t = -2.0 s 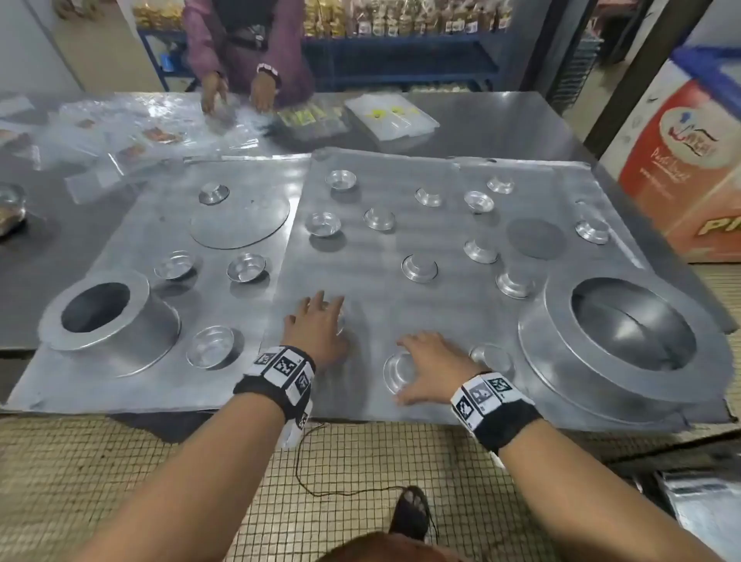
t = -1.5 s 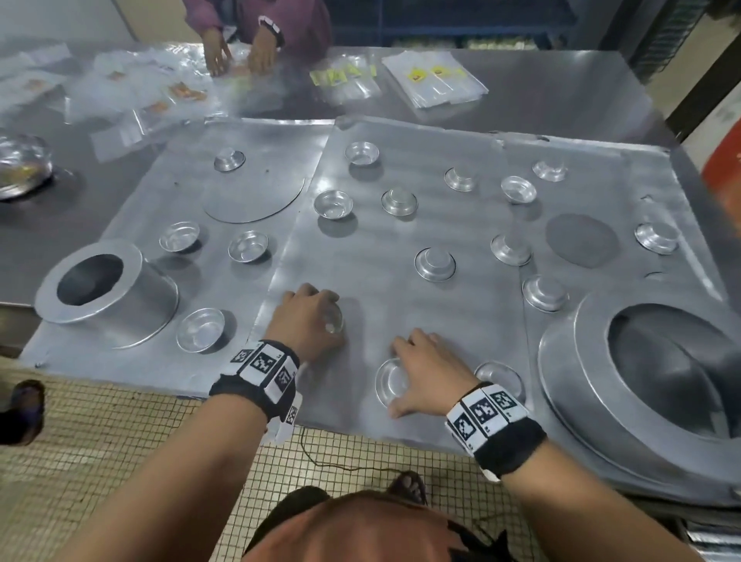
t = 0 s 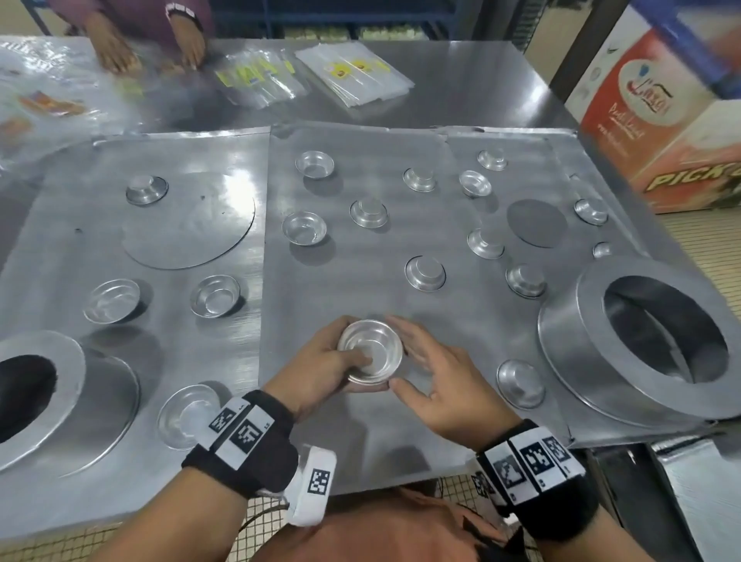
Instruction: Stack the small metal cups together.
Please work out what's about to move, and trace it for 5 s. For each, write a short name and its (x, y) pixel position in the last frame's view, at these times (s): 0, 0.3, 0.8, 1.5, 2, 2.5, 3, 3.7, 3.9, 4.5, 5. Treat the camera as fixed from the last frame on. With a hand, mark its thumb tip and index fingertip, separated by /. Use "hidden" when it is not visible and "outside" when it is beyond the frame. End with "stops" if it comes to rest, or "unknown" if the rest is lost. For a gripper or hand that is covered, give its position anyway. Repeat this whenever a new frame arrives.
small metal cup: (370, 350) (397, 348) (423, 349) (425, 348) (420, 367) hidden hidden hidden hidden hidden hidden
small metal cup: (520, 384) (520, 384) (515, 377) (504, 344) (442, 343) (404, 354) (366, 362) (344, 381) (348, 386) hidden hidden
small metal cup: (425, 272) (425, 272) (425, 272) (425, 272) (425, 272) (425, 272) (424, 272) (390, 296) (369, 334) (305, 398) (224, 448)
left hand: (367, 363)/(376, 339) (393, 359)/(400, 337) (416, 359)/(427, 336) (417, 354)/(429, 335) (431, 324)/(428, 340) (397, 347)/(403, 341) (358, 361)/(363, 350) (351, 364)/(346, 363) (338, 342)/(345, 356) (302, 388)/(302, 376) (205, 455)/(215, 429)
right hand: (392, 379)/(385, 317) (445, 363)/(429, 324) (510, 397)/(521, 375) (489, 362)/(503, 317) (440, 371)/(461, 333) (416, 395)/(409, 325) (420, 291)/(437, 258) (386, 322)/(394, 272) (366, 370)/(366, 313) (323, 435)/(298, 350) (257, 407)/(222, 382)

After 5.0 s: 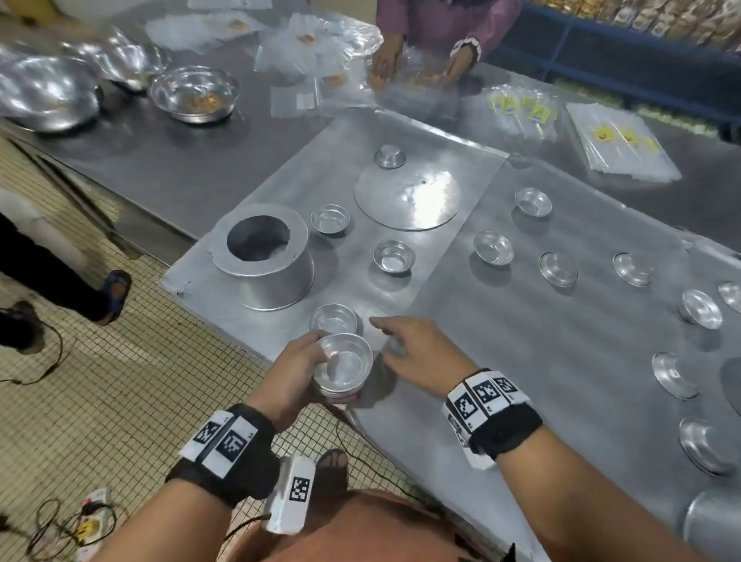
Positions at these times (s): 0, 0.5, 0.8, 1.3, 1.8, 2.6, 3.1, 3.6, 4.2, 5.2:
small metal cup: (343, 363) (296, 353) (287, 346) hidden hidden hidden hidden hidden hidden hidden
small metal cup: (335, 321) (331, 325) (333, 311) (317, 316) (309, 333) (300, 340) hidden hidden hidden hidden
small metal cup: (394, 257) (394, 257) (394, 257) (394, 257) (394, 257) (354, 264) (314, 322) (297, 331) (273, 339) (383, 344)
small metal cup: (330, 219) (330, 219) (330, 219) (330, 219) (330, 219) (330, 219) (330, 219) (330, 219) (325, 219) (410, 314)
left hand: (334, 356)/(348, 344) (283, 363)/(302, 344) (279, 347)/(294, 334) (327, 317)/(322, 304) (310, 333)/(314, 316) (298, 325)/(302, 324) (317, 319)/(319, 307) (292, 329)/(295, 313) (264, 344)/(271, 326) (400, 301)/(392, 314)
right hand: (384, 352)/(370, 317) (350, 319)/(350, 309) (358, 305)/(349, 296) (339, 302)/(331, 291) (346, 281)/(353, 273) (347, 294)/(347, 243) (315, 353)/(304, 292) (346, 296)/(332, 250) (328, 238)/(332, 210) (407, 353)/(404, 285)

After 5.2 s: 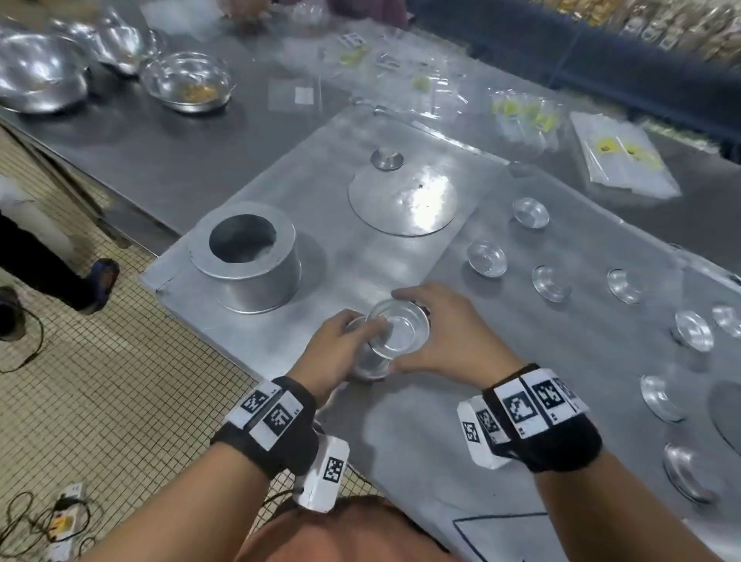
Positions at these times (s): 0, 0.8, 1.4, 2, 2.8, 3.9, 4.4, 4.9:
small metal cup: (397, 328) (451, 365) (398, 355) (405, 364) hidden hidden hidden hidden
small metal cup: (486, 258) (486, 258) (484, 254) (446, 300) (506, 387) (504, 396) stops
small metal cup: (691, 473) (691, 473) (691, 473) (691, 473) (691, 473) hidden hidden (705, 436)
left hand: (387, 315)/(379, 326) (438, 364)/(450, 350) (393, 353)/(399, 340) (412, 341)/(410, 344) (515, 396)/(506, 374) (511, 402)/(512, 384) stops
right hand: (392, 370)/(393, 297) (471, 405)/(463, 323) (468, 267)/(494, 237) (432, 333)/(444, 275) (498, 422)/(520, 355) (676, 455)/(700, 461) (681, 462)/(703, 465) (679, 452)/(733, 443)

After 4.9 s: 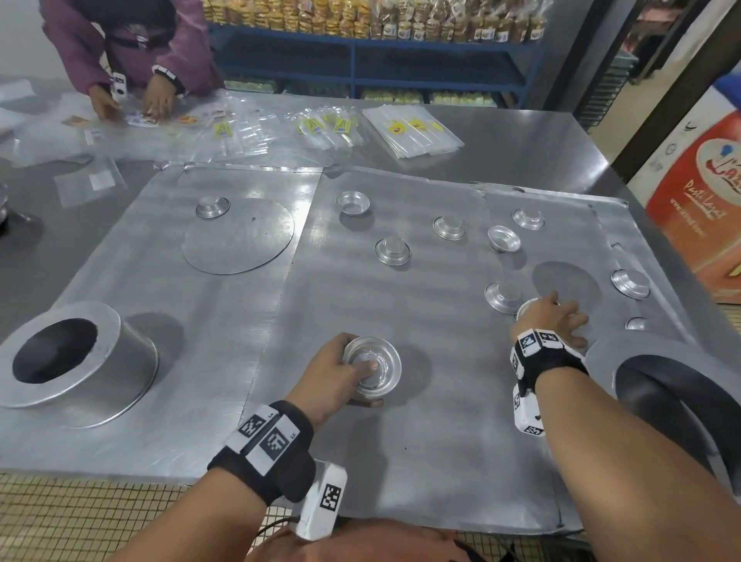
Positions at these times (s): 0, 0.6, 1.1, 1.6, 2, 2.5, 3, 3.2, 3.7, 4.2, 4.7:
small metal cup: (531, 311) (395, 336) (376, 360) (373, 359) (363, 361) (366, 357) (373, 358) (378, 357) hidden hidden hidden
small metal cup: (504, 297) (504, 297) (504, 297) (504, 297) (500, 294) (500, 294) (470, 297) (435, 307) (391, 359) (391, 374) (398, 404)
left hand: (375, 367)/(371, 355) (378, 327)/(386, 346) (371, 356)/(382, 346) (367, 357)/(377, 348) (358, 357)/(366, 349) (360, 355)/(367, 347) (369, 355)/(376, 348) (379, 342)/(382, 347) (396, 340)/(397, 342) (382, 370)/(395, 362) (389, 408)/(404, 392)
right hand: (522, 332)/(548, 306) (389, 368)/(416, 322) (380, 398)/(392, 350) (460, 313)/(474, 286) (498, 296)/(517, 295) (492, 303)/(519, 296) (451, 309)/(476, 279) (421, 325)/(448, 289) (392, 389)/(400, 338) (404, 374)/(397, 362) (419, 413)/(403, 395)

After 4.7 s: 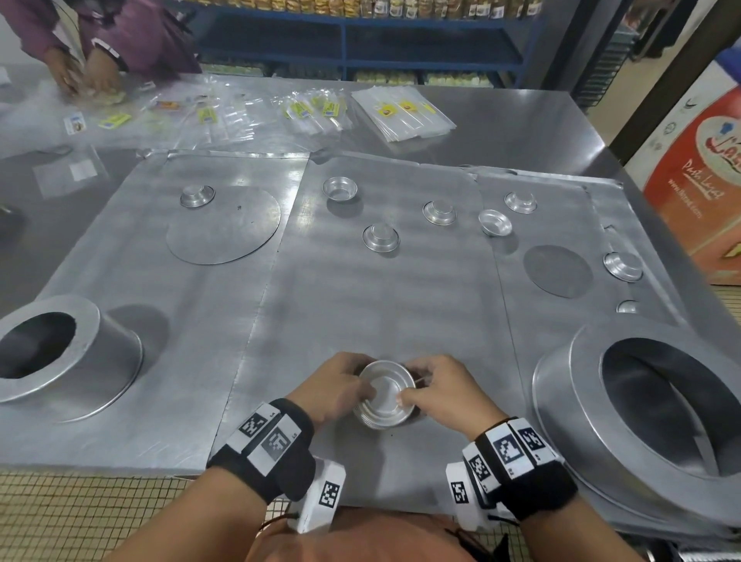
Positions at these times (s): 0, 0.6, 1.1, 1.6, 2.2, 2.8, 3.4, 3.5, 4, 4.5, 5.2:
small metal cup: (384, 392) (384, 409) stops
small metal cup: (339, 189) (339, 189) (339, 189) (339, 189) (345, 186) (347, 193) (359, 245) (361, 253) (396, 291) hidden hidden
small metal cup: (380, 238) (380, 238) (380, 238) (380, 238) (378, 233) (380, 235) (403, 235) (405, 240) (414, 271) (402, 278) (350, 289)
left hand: (372, 397)/(389, 380) (363, 421)/(389, 391) (372, 401)/(377, 393) (361, 287)/(361, 277) (354, 199)/(336, 173) (362, 207)/(340, 196) (362, 255)/(362, 238) (360, 263)/(365, 246) (411, 259)/(414, 270) (398, 281)/(402, 268) (346, 291)/(350, 278)
right hand: (404, 401)/(388, 382) (406, 419)/(394, 409) (400, 393)/(395, 386) (404, 282)/(409, 275) (370, 247)/(389, 230) (381, 249)/(388, 224) (390, 252)/(405, 213) (389, 258)/(409, 217) (404, 292)/(426, 259) (407, 315)/(401, 250) (432, 219)/(447, 207)

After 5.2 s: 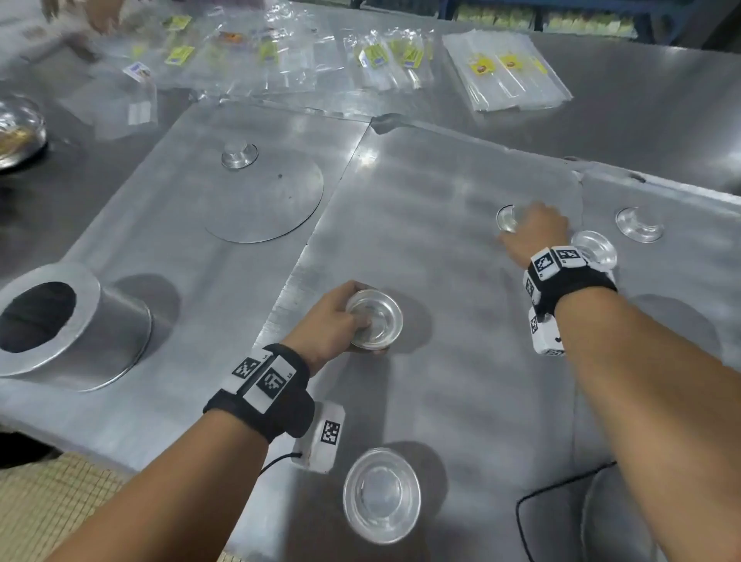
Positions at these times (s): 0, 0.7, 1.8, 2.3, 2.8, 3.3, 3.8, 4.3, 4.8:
small metal cup: (373, 319) (346, 328) hidden hidden hidden hidden hidden hidden hidden
small metal cup: (513, 219) (497, 217) (396, 332) (404, 321) (409, 308) (414, 306) hidden hidden hidden
small metal cup: (594, 249) (594, 249) (594, 249) (589, 248) (583, 246) (505, 237) (441, 315) (460, 324) (480, 300)
left hand: (367, 322)/(377, 303) (338, 333)/(351, 313) (388, 343)/(396, 326) (402, 324)/(407, 310) (402, 308)/(413, 292) (419, 284)/(420, 290) (438, 318)/(434, 306) (449, 326)/(461, 306) (465, 304)/(481, 287)
right hand: (503, 234)/(527, 220) (480, 227)/(516, 208) (403, 389)/(415, 315) (529, 262)/(559, 231) (557, 252)/(597, 245) (479, 259)/(517, 222) (429, 359)/(440, 278) (485, 358)/(491, 277) (603, 246)/(626, 243)

